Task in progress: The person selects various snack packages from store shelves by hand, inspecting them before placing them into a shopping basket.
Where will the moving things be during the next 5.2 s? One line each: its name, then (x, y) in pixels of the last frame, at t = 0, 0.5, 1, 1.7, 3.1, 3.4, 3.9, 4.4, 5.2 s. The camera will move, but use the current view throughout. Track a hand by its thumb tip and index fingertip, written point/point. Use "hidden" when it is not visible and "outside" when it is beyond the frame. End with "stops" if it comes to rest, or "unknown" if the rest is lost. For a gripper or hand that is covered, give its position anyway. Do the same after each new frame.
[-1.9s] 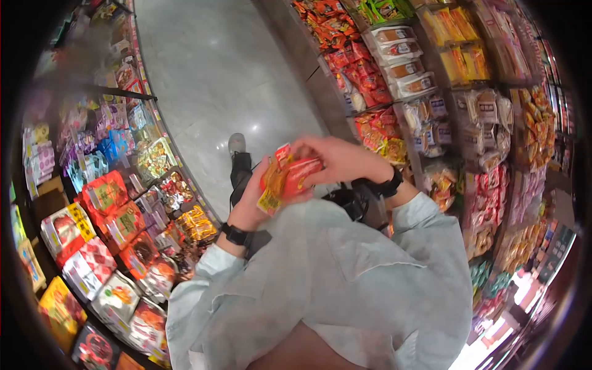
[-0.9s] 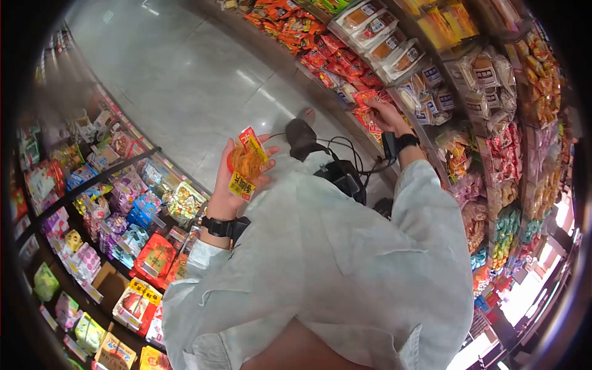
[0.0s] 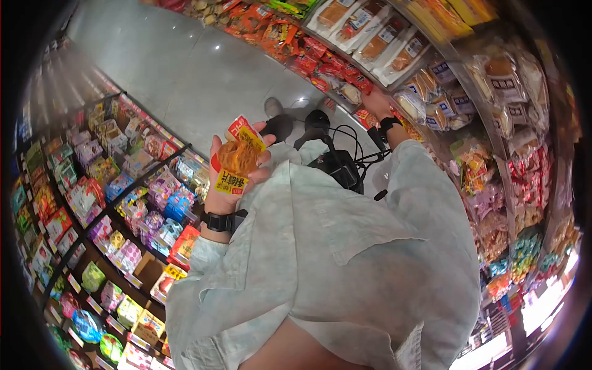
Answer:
yellow-edged lotus root snack packet: (238, 163) (225, 139) (203, 155) (249, 225) (364, 303) (377, 296) (376, 291) (369, 273) (405, 186)
red-edged clear snack packet: (237, 133) (235, 112) (217, 142) (267, 221) (370, 300) (387, 294) (365, 275) (338, 254) (286, 175)
left hand: (207, 136)/(261, 124) (210, 102)/(264, 113) (207, 124)/(237, 149) (266, 215)/(281, 229) (383, 298)/(371, 303) (385, 299)/(384, 296) (365, 275)/(367, 270) (331, 252)/(336, 248) (275, 176)/(280, 171)
right hand: (363, 94)/(370, 88) (370, 121)/(368, 112) (353, 200)/(360, 188) (257, 245)/(272, 237) (366, 303)/(370, 300) (379, 292)/(384, 291) (382, 292)/(386, 288) (376, 278)/(379, 275) (409, 194)/(409, 190)

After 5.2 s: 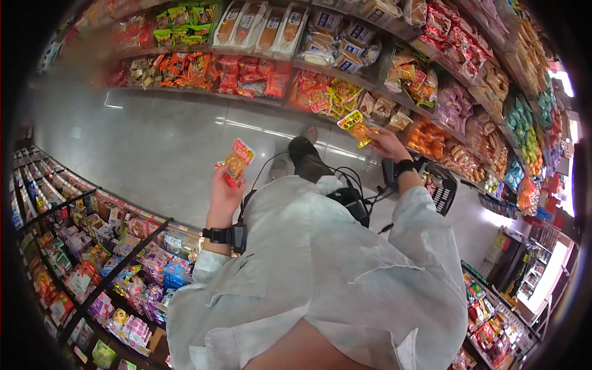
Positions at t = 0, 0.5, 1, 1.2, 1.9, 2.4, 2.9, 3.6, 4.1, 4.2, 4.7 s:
yellow-edged lotus root snack packet: (359, 129) (342, 110) hidden hidden hidden hidden hidden hidden hidden hidden hidden
red-edged clear snack packet: (236, 163) (237, 133) (271, 86) (283, 89) hidden hidden hidden hidden hidden hidden hidden
left hand: (225, 166)/(230, 162) (228, 135)/(233, 134) (256, 87)/(263, 90) (274, 89)/(278, 92) (285, 109)/(284, 113) (300, 152)/(299, 152) (338, 163)/(335, 163) (405, 175)/(401, 175) (459, 186)/(457, 184) (498, 192)/(497, 190) (553, 225)/(552, 232)
right hand: (366, 132)/(366, 131) (347, 112)/(347, 111) (367, 128)/(366, 128) (374, 181)/(372, 179) (290, 265)/(284, 268) (329, 273)/(329, 271) (323, 292)/(320, 292) (368, 286)/(365, 284) (434, 278)/(432, 278) (465, 280)/(463, 279) (532, 285)/(535, 277)

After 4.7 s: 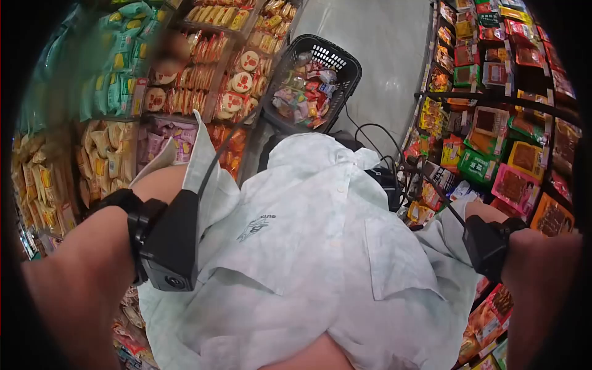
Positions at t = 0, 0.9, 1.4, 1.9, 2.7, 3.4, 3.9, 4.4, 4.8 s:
cream Swiss roll packet: hidden hidden hidden hidden (310, 102) (309, 107) (310, 103) (300, 80) (285, 60)
teal Swiss roll packet: hidden hidden hidden hidden (304, 106) (300, 106) (299, 103) (289, 89) (283, 75)
purple Swiss roll packet: hidden hidden hidden hidden hidden hidden (310, 114) (302, 96) (300, 82)

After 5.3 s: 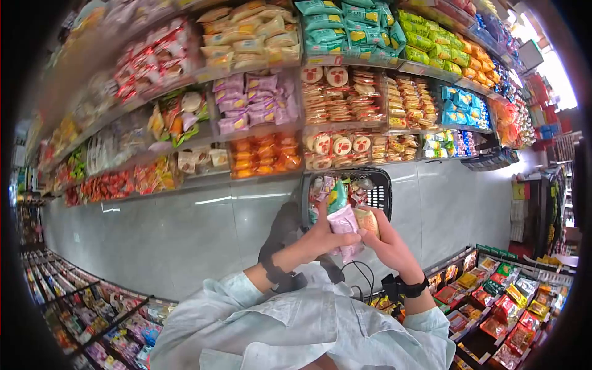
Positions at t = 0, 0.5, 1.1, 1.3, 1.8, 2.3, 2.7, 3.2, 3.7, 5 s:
cream Swiss roll packet: (366, 223) (319, 272) (240, 220) (215, 212) (196, 169) (258, 52) (267, 63) (288, 58) stops
teal Swiss roll packet: (338, 196) (247, 264) (149, 235) (133, 225) (129, 206) (145, 155) (147, 141) (161, 156) (149, 229) (264, 114)
purple Swiss roll packet: hidden (298, 308) (190, 286) (169, 274) (160, 252) hidden hidden hidden (161, 272) (246, 127)
purple Swiss roll packet: (344, 228) (266, 295) (160, 264) (142, 251) (135, 232) (148, 180) (152, 163) (155, 191) (139, 258) (218, 149)
purple Swiss roll packet: hidden (291, 298) (177, 270) (156, 257) (149, 234) (166, 178) (172, 158) (167, 196) hidden hidden
left hand: (355, 236)/(335, 201) (278, 312)/(267, 258) (154, 271)/(167, 237) (134, 256)/(150, 227) (125, 234)/(145, 208) (135, 179)/(162, 156) (141, 158)/(164, 144) (147, 197)/(172, 169) (132, 265)/(154, 218) (209, 144)/(224, 136)
right hand: (360, 232)/(361, 211) (315, 315)/(304, 284) (200, 270)/(192, 229) (167, 261)/(161, 220) (147, 194)/(151, 162) (236, 48)/(235, 33) (243, 43)/(240, 32) (159, 158)/(158, 139) (138, 236)/(139, 220) (248, 124)/(256, 104)

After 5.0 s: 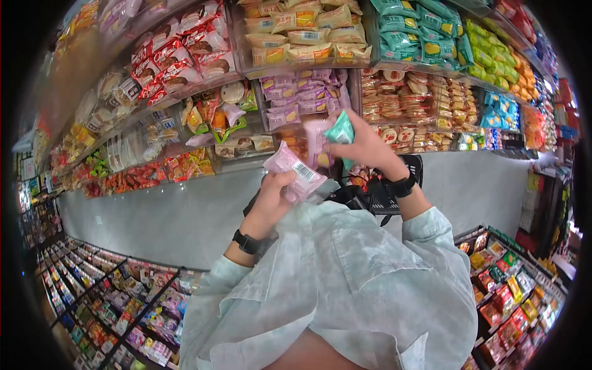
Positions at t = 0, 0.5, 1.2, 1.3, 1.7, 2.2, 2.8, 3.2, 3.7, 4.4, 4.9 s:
teal Swiss roll packet: (341, 134) (310, 106) (340, 124) (325, 141) (271, 199) (306, 179) (391, 115) (399, 106) (393, 95) (391, 99) (411, 115)
purple Swiss roll packet: (318, 142) (318, 126) (317, 111) stops
purple Swiss roll packet: (295, 173) (281, 176) (279, 170) (277, 171) (270, 188) (262, 176) (287, 113) (286, 105) (287, 111) (282, 115) (282, 115)
purple Swiss roll packet: hidden hidden hidden hidden (266, 206) (283, 173) (368, 109) (379, 100) (374, 90) (357, 94) (306, 98)
left hand: (289, 172)/(297, 153) (276, 173)/(277, 158) (274, 173)/(270, 154) (270, 178)/(268, 155) (258, 209)/(257, 166) (245, 182)/(253, 154) (289, 114)/(284, 103) (295, 106)/(290, 84) (290, 111)/(287, 97) (340, 103)/(338, 100) (311, 104)/(305, 95)
right hand: (328, 149)/(332, 122) (314, 121)/(309, 93) (324, 134)/(327, 115) (311, 156)/(311, 136) (260, 210)/(261, 179) (290, 187)/(297, 161) (380, 119)/(375, 100) (390, 107)/(385, 95) (385, 97)/(379, 84) (383, 106)/(383, 89) (400, 119)/(403, 103)

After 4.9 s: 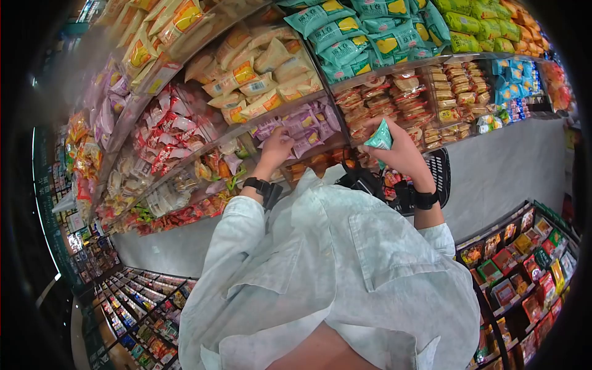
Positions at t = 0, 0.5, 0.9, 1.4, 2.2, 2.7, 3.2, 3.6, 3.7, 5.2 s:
teal Swiss roll packet: (379, 140) (358, 178) (277, 236) (259, 291) (253, 319) (248, 322) (271, 300) (282, 270) (281, 261) (343, 51)
left hand: (293, 141)/(288, 130) (289, 170)/(291, 162) (258, 237)/(258, 222) (259, 301)/(258, 284) (247, 318)/(249, 315) (243, 320)/(242, 316) (262, 300)/(257, 297) (269, 274)/(265, 270) (269, 266)/(266, 260) (336, 105)/(324, 64)
right hand: (366, 148)/(367, 127) (337, 185)/(347, 165) (271, 248)/(272, 225) (259, 301)/(253, 279) (255, 327)/(251, 317) (250, 329)/(250, 321) (278, 308)/(281, 297) (294, 272)/(298, 264) (294, 265)/(299, 257) (371, 76)/(365, 53)

